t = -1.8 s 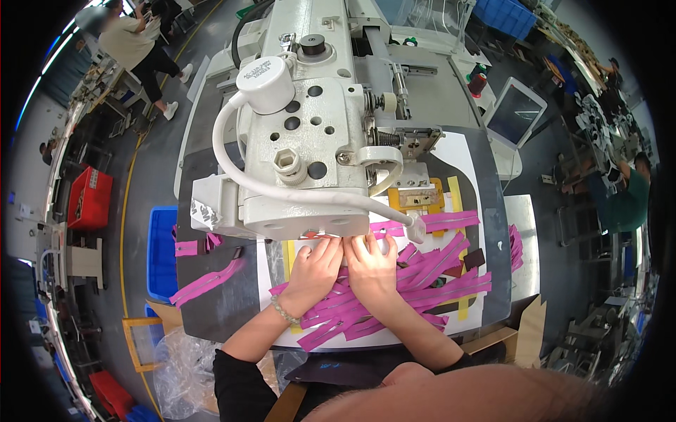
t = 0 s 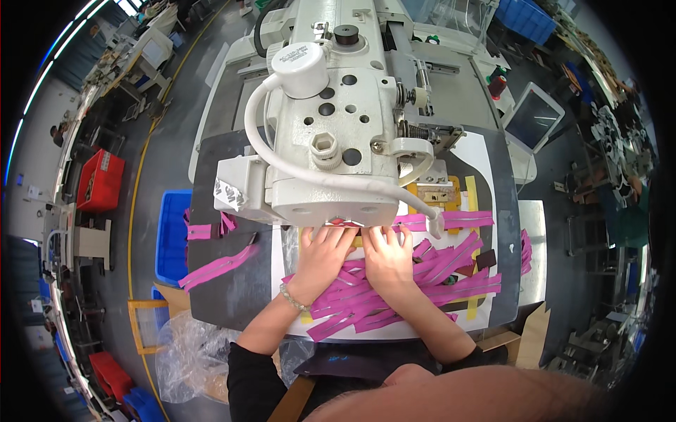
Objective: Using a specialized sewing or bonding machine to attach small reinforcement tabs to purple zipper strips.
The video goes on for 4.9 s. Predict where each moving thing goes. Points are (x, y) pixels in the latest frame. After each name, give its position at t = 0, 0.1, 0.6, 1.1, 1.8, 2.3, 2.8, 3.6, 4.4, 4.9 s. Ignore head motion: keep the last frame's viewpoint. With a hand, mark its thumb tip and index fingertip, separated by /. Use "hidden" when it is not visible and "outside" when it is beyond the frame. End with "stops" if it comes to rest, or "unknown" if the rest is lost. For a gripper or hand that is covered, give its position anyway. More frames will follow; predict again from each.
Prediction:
purple zipper strip with dark end tab: (431, 222) (430, 222) (428, 221) (423, 221) (426, 220) (424, 221) (424, 219) (431, 217) (432, 213) (431, 205)
left hand: (351, 250)/(354, 228) (352, 249)/(355, 227) (353, 248)/(356, 227) (352, 246)/(356, 224) (351, 247)/(356, 225) (351, 248)/(355, 226) (349, 246)/(355, 225) (345, 250)/(351, 227) (340, 243)/(337, 229) (311, 203)/(330, 209)
right hand: (370, 247)/(370, 225) (370, 248)/(370, 225) (378, 254)/(370, 234) (374, 252)/(369, 231) (374, 253)/(369, 232) (380, 257)/(373, 236) (382, 252)/(373, 235) (379, 255)/(373, 240) (376, 249)/(369, 235) (380, 241)/(373, 226)

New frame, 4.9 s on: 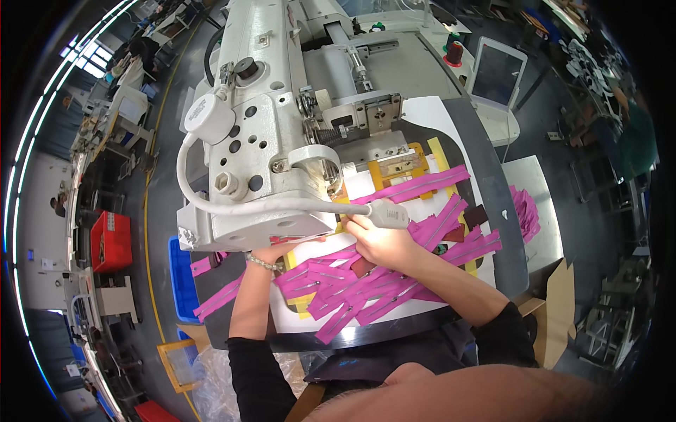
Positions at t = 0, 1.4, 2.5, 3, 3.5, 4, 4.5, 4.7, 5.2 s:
purple zipper strip with dark end tab: (405, 190) (415, 199) (422, 213) (427, 231) (407, 244) (366, 276) (369, 282) stops
left hand: (291, 217)/(313, 218) (341, 248)/(317, 219) (343, 251)/(322, 228) (347, 253)/(343, 232) (345, 245)/(338, 225) (323, 262)/(330, 258) (323, 252)/(325, 258) stops
right hand: (363, 237)/(351, 225) (365, 239)/(358, 229) (360, 225)/(358, 214) (373, 248)/(382, 245) (373, 259)/(375, 258) (347, 279)/(353, 286) (353, 284)/(344, 286) stops

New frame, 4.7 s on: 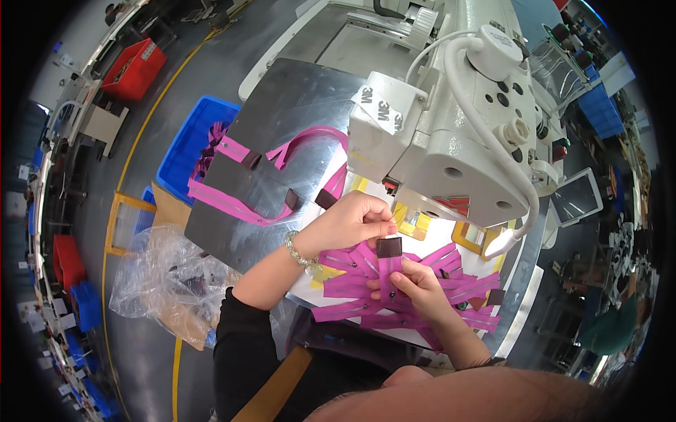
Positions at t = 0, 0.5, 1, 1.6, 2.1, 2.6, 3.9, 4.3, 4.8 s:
purple zipper strip with dark end tab: (390, 276) (389, 280) (387, 276) (386, 269) (367, 236) (270, 160) stops
small brown reinforcement tab: (406, 275) (406, 275) (406, 275) (406, 275) (406, 275) (407, 275) hidden (418, 275) (413, 264)
left hand: (395, 230)/(389, 234) (393, 231)/(390, 234) (394, 227)/(391, 230) (359, 236)/(392, 219) (344, 213)/(366, 209) (227, 155)/(195, 142) (407, 273)/(419, 262) (405, 278)/(418, 277) (403, 280)/(413, 282)
right hand: (392, 274)/(376, 271) (392, 274)/(376, 267) (391, 272)/(376, 266) (391, 260)/(375, 256) (406, 260)/(406, 222) (421, 294)/(421, 264) (397, 317)/(405, 317) (427, 265)/(420, 270) (420, 259)/(415, 255)

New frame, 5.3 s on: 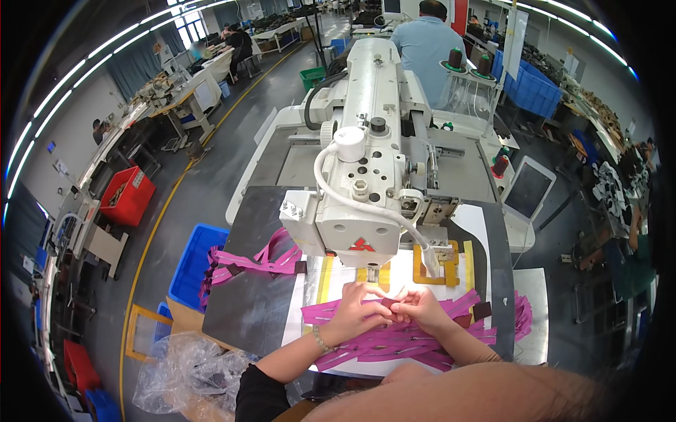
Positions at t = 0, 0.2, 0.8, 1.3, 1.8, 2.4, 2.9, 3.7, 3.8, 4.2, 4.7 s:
left hand: (386, 319)/(386, 314) (387, 314)/(386, 309) (380, 298)/(372, 300) (378, 298)/(371, 299) (378, 299)/(369, 300) (378, 298)/(369, 299) (378, 299)/(369, 301) (378, 299)/(369, 300) (378, 298)/(368, 299) (378, 298)/(370, 297) (378, 295)/(374, 295)
right hand: (394, 310)/(390, 306) (394, 306)/(391, 302) (385, 304)/(383, 295) (383, 303)/(384, 299) (382, 304)/(382, 300) (385, 304)/(383, 301) (384, 304)/(384, 300) (386, 304)/(389, 298) (386, 303)/(387, 298) stops

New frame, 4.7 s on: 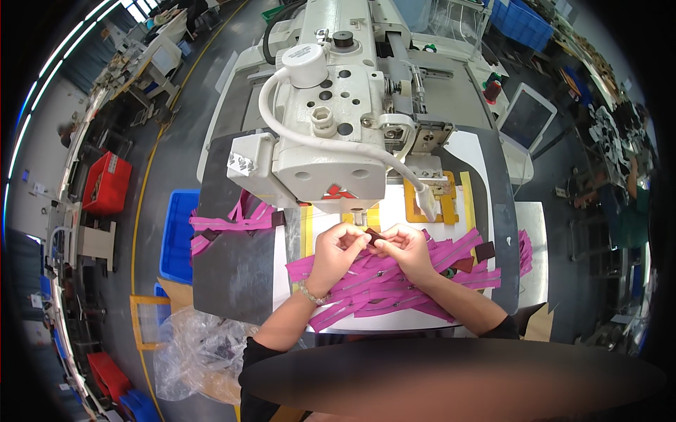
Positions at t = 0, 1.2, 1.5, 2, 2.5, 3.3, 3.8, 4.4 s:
left hand: (367, 239)/(363, 239) (369, 236)/(363, 240) (369, 236)/(365, 239) (369, 237)/(368, 230) (369, 249)/(372, 243) (372, 254)/(372, 249) (370, 247)/(366, 247) (370, 248)/(366, 246)
right hand: (378, 242)/(379, 239) (381, 244)/(380, 239) (379, 243)/(380, 239) (380, 243)/(381, 235) (384, 241)/(378, 236) (382, 247)/(380, 252) (378, 257)/(375, 247) (378, 256)/(377, 249)

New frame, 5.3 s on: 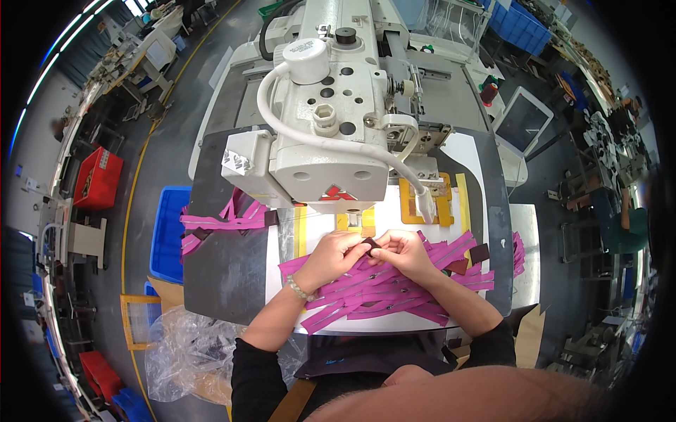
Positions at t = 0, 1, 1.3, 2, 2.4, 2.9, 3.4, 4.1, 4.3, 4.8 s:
small brown reinforcement tab: (371, 245) (372, 249) (370, 253) (368, 250) (366, 249) (366, 245) (359, 217) stops
left hand: (366, 247)/(355, 252) (371, 264)/(356, 264) (364, 255)/(357, 257) (366, 255)/(354, 256) (362, 253)/(354, 250) (362, 248)/(355, 248) (347, 229)/(344, 225) (350, 238)/(350, 223) stops
right hand: (374, 253)/(372, 250) (373, 256)/(381, 260) (370, 261)/(378, 265) (367, 261)/(373, 264) (367, 257)/(372, 260) (368, 252)/(372, 257) (359, 218)/(368, 230) (355, 217)/(365, 227) (355, 218)/(366, 226) (371, 232)/(365, 222)

